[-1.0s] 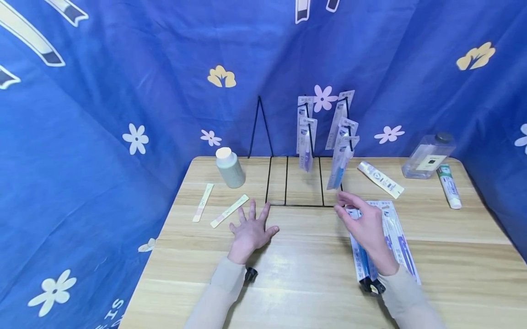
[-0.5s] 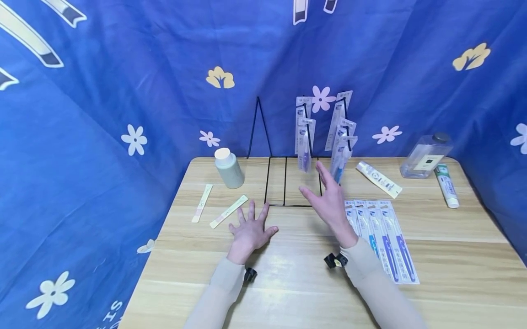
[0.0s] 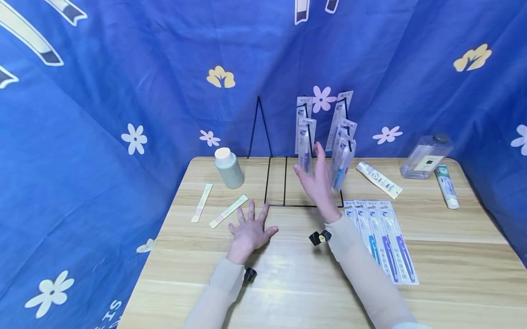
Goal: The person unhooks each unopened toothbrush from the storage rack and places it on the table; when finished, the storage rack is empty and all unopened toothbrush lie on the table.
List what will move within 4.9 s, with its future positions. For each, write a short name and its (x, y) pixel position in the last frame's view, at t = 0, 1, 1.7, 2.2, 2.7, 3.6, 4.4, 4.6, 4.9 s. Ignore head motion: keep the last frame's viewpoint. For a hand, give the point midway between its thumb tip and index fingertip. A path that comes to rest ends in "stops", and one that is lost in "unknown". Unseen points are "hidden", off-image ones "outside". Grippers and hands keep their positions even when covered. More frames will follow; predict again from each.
packaged purple toothbrush: (306, 144) (309, 146) (316, 163) (325, 188) (359, 218) (417, 239) (413, 242) stops
right hand: (294, 153) (293, 155) (300, 171) (309, 193) (344, 219) (403, 227) (402, 232) stops

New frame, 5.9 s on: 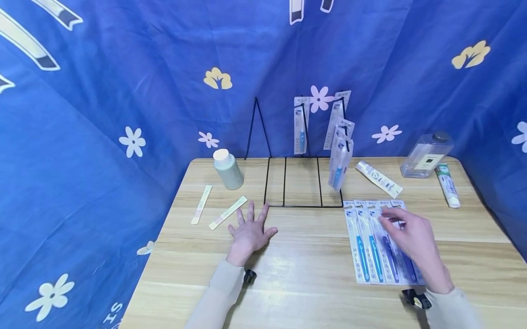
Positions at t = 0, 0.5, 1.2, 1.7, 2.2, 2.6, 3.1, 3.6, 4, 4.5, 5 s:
packaged blue toothbrush: (301, 125) (301, 125) (301, 125) (301, 125) (301, 125) (300, 126) (303, 129) (307, 135) (307, 151) (307, 181) (317, 213)
right hand: (368, 215) (311, 194) (288, 147) (291, 129) (287, 127) (287, 131) (290, 134) (293, 142) (293, 156) (292, 183) (304, 213)

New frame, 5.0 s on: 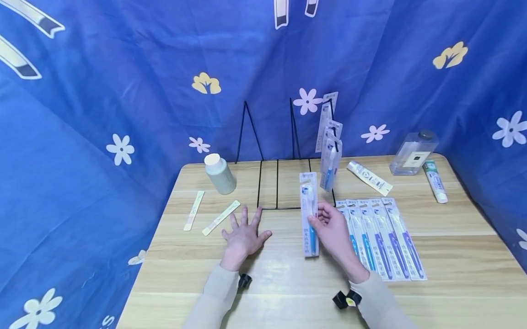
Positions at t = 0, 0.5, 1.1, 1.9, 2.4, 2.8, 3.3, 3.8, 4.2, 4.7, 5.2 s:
packaged blue toothbrush: (310, 214) (358, 233) (422, 233) (420, 237) stops
right hand: (297, 214) (344, 228) (412, 225) (409, 226) (409, 229) (408, 231) (396, 214) (358, 191) (333, 180) (317, 169) (316, 167)

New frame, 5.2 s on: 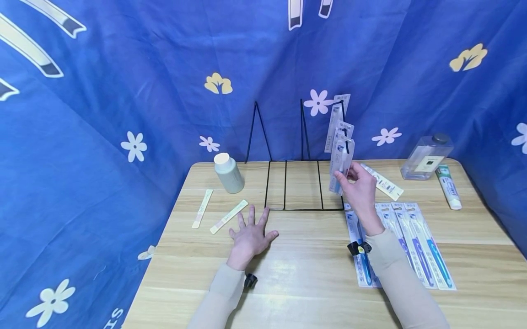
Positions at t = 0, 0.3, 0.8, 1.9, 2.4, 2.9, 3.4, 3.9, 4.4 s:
packaged blue toothbrush: (342, 166) (343, 166) (350, 169) (442, 209) (448, 238) (445, 244) (444, 245) (443, 245) hidden
right hand: (326, 169) (327, 168) (336, 171) (436, 203) (441, 224) (438, 232) (438, 238) (436, 232) (403, 207)

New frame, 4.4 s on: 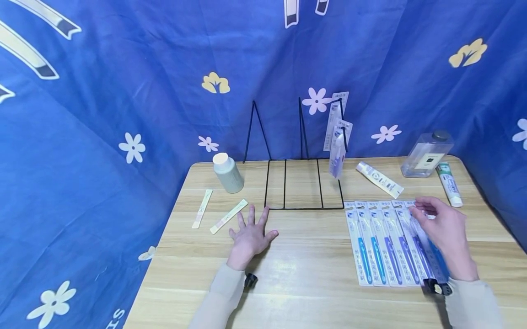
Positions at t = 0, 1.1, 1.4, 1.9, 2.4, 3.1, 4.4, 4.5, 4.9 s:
packaged purple toothbrush: (339, 150) (339, 150) (340, 149) (340, 150) (349, 151) (383, 173) (466, 244) stops
right hand: (403, 205) (328, 162) (320, 159) (320, 154) (327, 157) (366, 173) (452, 236) unknown

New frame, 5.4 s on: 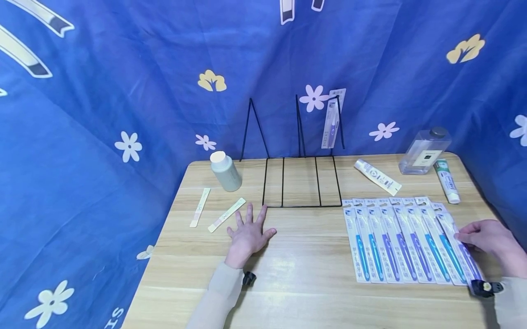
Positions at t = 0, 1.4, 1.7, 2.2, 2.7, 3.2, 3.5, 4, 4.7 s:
packaged purple toothbrush: (333, 119) (333, 119) (333, 119) (333, 119) (333, 119) (333, 120) (335, 121) (348, 126) (382, 158)
right hand: (450, 239) (376, 178) (352, 158) (332, 132) (322, 128) (318, 127) (322, 129) (335, 135) (371, 161)

